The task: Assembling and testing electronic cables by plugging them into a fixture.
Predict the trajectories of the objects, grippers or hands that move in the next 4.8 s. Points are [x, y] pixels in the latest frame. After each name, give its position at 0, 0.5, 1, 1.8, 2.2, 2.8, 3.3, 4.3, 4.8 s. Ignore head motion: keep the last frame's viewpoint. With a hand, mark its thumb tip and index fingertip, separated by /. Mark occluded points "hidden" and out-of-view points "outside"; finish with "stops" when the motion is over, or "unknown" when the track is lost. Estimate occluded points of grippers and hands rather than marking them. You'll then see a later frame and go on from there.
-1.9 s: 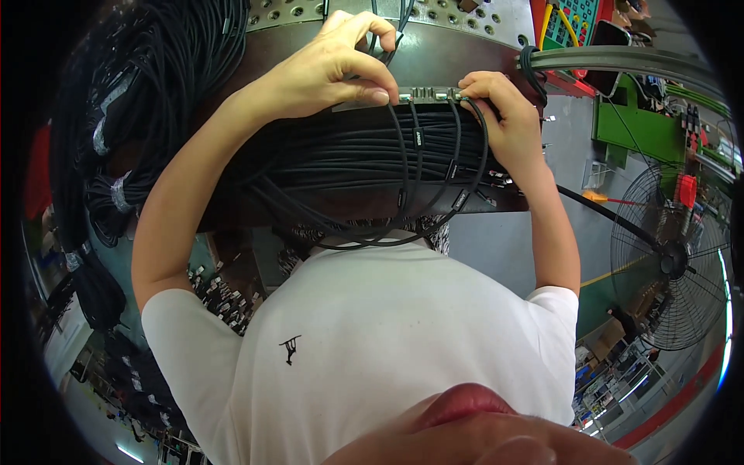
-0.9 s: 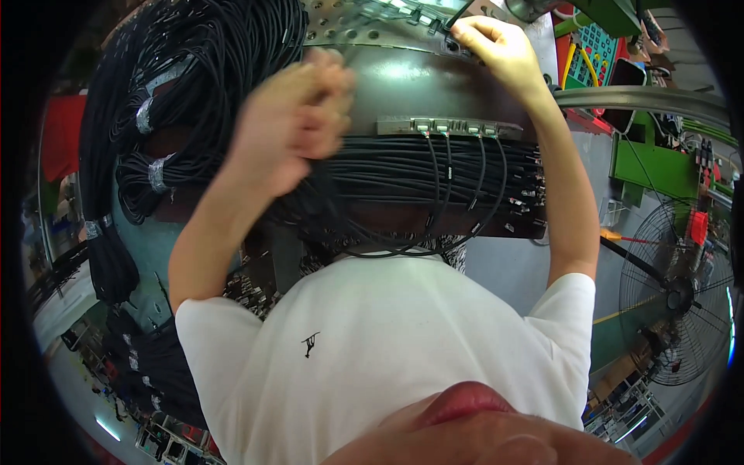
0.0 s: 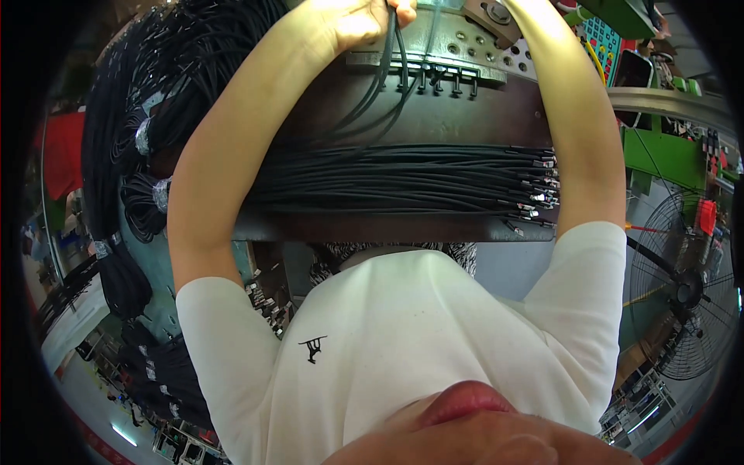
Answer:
slotted metal fixture bar: [427, 66] [427, 66] [427, 66] [427, 66] [427, 66] [427, 66] [462, 99] [484, 116] [484, 116]
bunch of four black cables: [389, 76] [408, 94] [417, 96] [408, 94] stops
bunch of four black cables: hidden hidden hidden hidden hidden hidden hidden [436, 186] [420, 198]
left hand: outside outside outside [287, 235]/[283, 221] [286, 228]/[286, 218] [449, 278]/[468, 226] [367, 157]/[361, 138] [444, 183]/[456, 191] [420, 190]/[441, 204]
right hand: outside outside outside [499, 228]/[504, 213] [501, 218]/[504, 207] [497, 108]/[509, 70] [494, 66]/[507, 73] [478, 181]/[442, 147] [461, 130]/[453, 119]

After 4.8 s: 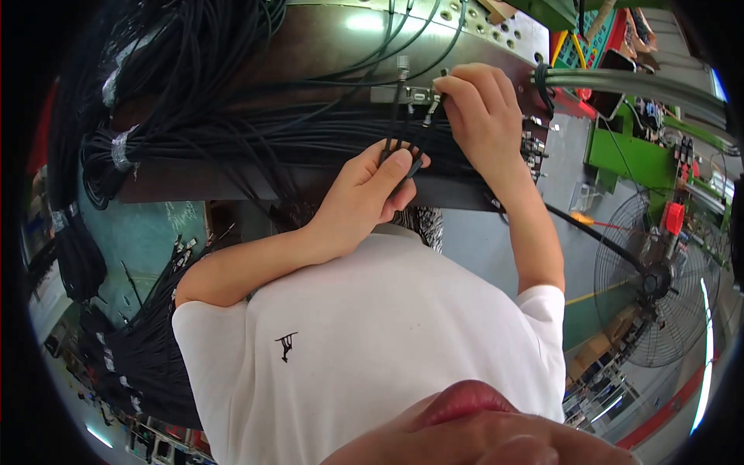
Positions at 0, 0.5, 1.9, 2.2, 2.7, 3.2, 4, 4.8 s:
bunch of four black cables: [401, 157] [387, 166] [398, 182] [397, 188] [398, 187] [397, 182] [445, 177] [453, 176]
left hand: [403, 147]/[422, 166] [394, 129]/[419, 153] [401, 135]/[427, 165] [406, 133]/[430, 173] [409, 136]/[432, 179] [407, 136]/[433, 178] [436, 179]/[421, 205] [455, 175]/[424, 192]
right hand: [448, 95]/[443, 80] [440, 115]/[423, 95] [448, 108]/[450, 97] [452, 110]/[448, 97] [454, 111]/[447, 98] [453, 118]/[446, 104] [472, 115]/[474, 106] [502, 122]/[496, 106]

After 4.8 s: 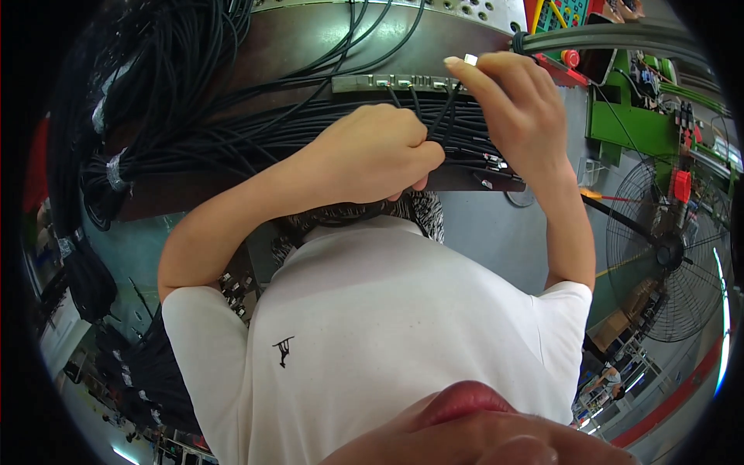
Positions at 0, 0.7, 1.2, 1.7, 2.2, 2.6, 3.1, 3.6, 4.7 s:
slotted metal fixture bar: hidden hidden hidden outside outside [356, 11] stops
bunch of four black cables: [363, 37] [352, 34] [381, 19] outside [204, 34] hidden hidden hidden hidden
bunch of four black cables: [424, 151] [423, 150] [423, 150] [423, 150] [423, 150] [423, 150] [352, 24] [339, 48] [339, 30]
black plastic molding runner: hidden hidden hidden outside outside [353, 18] stops
left hand: [433, 151]/[405, 174] outside outside outside/[200, 43] [136, 43]/[140, 77] [101, 52]/[118, 51] outside/[405, 9] outside [233, 155]/[247, 112]
right hand: [478, 92]/[468, 75] [471, 59]/[458, 42] outside outside outside [426, 43]/[423, 16] outside outside [570, 105]/[582, 86]

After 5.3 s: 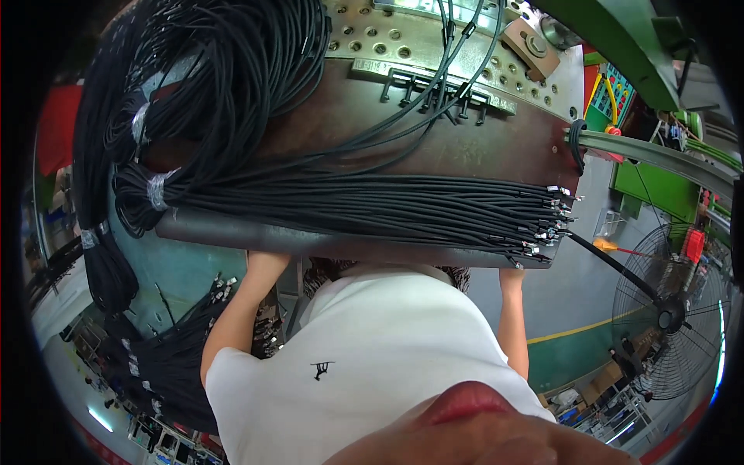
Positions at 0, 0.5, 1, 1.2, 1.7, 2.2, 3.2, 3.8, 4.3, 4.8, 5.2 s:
slotted metal fixture bar: [434, 86] [434, 86] [434, 86] [431, 78] [452, 90] [458, 101] [458, 101] [458, 101] [458, 101] [446, 148] [456, 154]
bunch of four black cables: hidden hidden hidden hidden hidden hidden [518, 214] [442, 186] [412, 198] [411, 230] [420, 232]
left hand: [285, 236]/[284, 222] [284, 228]/[284, 215] [456, 264]/[476, 220] [464, 211]/[456, 148] [396, 93]/[389, 74] [309, 168]/[302, 149] [519, 240]/[508, 251] [444, 200]/[452, 206] [427, 191]/[446, 188] [408, 201]/[429, 228] [420, 198]/[444, 211]
right hand: [499, 245]/[506, 233] [502, 236]/[506, 225] [504, 144]/[523, 103] [445, 110]/[461, 74] [496, 102]/[510, 101] [513, 255]/[528, 240] [599, 215]/[553, 171] [480, 177]/[417, 150] [476, 157]/[479, 135] [444, 155]/[445, 147] [475, 161]/[474, 160]

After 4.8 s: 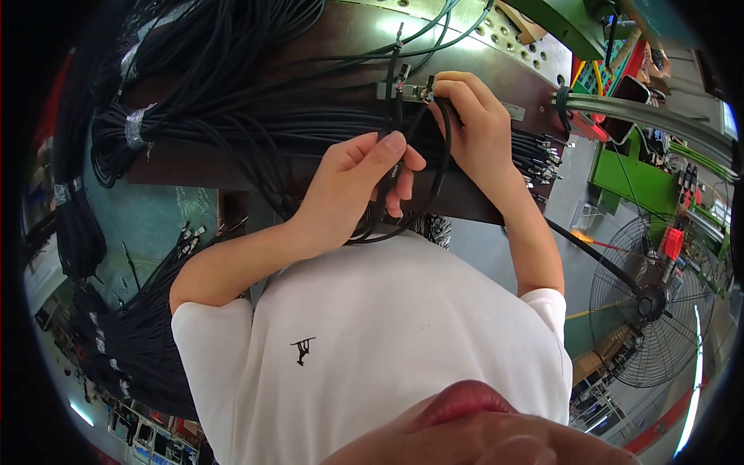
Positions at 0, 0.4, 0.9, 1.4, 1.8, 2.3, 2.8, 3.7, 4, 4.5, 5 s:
slotted metal fixture bar: [435, 95] [446, 98] [446, 94] [444, 96] [446, 99] [440, 100] [453, 110] [433, 94] hidden hidden hidden
bunch of four black cables: [418, 41] [418, 41] [418, 41] [418, 41] [418, 41] [418, 41] [440, 32] hidden hidden hidden hidden
bunch of four black cables: [395, 174] [406, 174] [418, 170] [419, 192] [453, 173] [445, 192] [445, 192] [430, 176] [435, 41] [408, 62] [413, 63]
left hand: [396, 133]/[416, 167] [408, 130]/[432, 150] [427, 119]/[439, 141] [412, 134]/[435, 184] [467, 202]/[462, 232] outside outside/[484, 11] [426, 120]/[423, 140] outside outside outside
right hand: [433, 101]/[434, 90] [464, 107]/[464, 98] [464, 118]/[456, 101] [481, 108]/[484, 99] [497, 108]/[500, 98] [501, 102]/[495, 83] outside [454, 98]/[449, 76] outside outside outside

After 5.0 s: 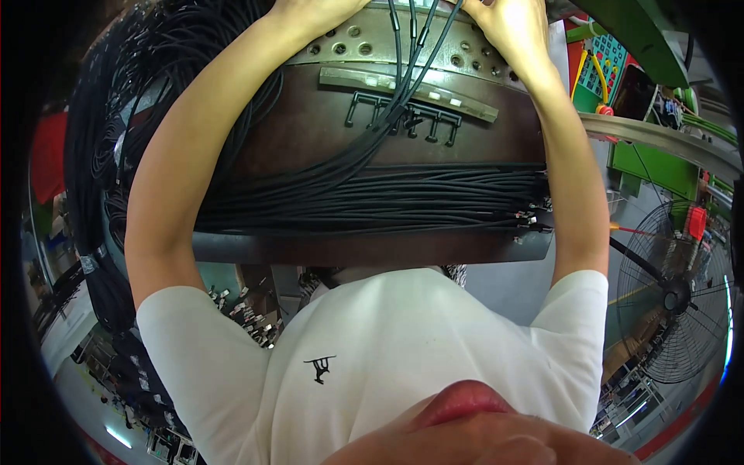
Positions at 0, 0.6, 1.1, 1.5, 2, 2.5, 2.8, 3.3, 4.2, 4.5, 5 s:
slotted metal fixture bar: [409, 92] [409, 92] [409, 92] [409, 92] [409, 92] [409, 92] [409, 88] [434, 102] [428, 139] stops
bunch of four black cables: hidden hidden hidden hidden hidden hidden hidden hidden [418, 202] [414, 217] [382, 240]
black plastic molding runner: [403, 119] [403, 119] [403, 119] [403, 119] [403, 119] [605, 169] hidden hidden hidden hidden hidden
left hand: outside [304, 290]/[315, 270] [277, 241]/[276, 227] [277, 235]/[278, 223] [447, 279]/[467, 219] [308, 187]/[316, 157] [298, 173]/[298, 158] [484, 221]/[457, 209] [432, 196]/[441, 194] [414, 211]/[422, 219] [365, 198]/[391, 219]
right hand: outside [594, 219]/[607, 205] [492, 231]/[496, 220] [500, 228]/[500, 220] [456, 143]/[476, 95] [616, 174]/[625, 168] [451, 105]/[457, 79] [464, 95]/[458, 81] [447, 182]/[437, 177] [456, 136]/[457, 122] [417, 151]/[412, 145]

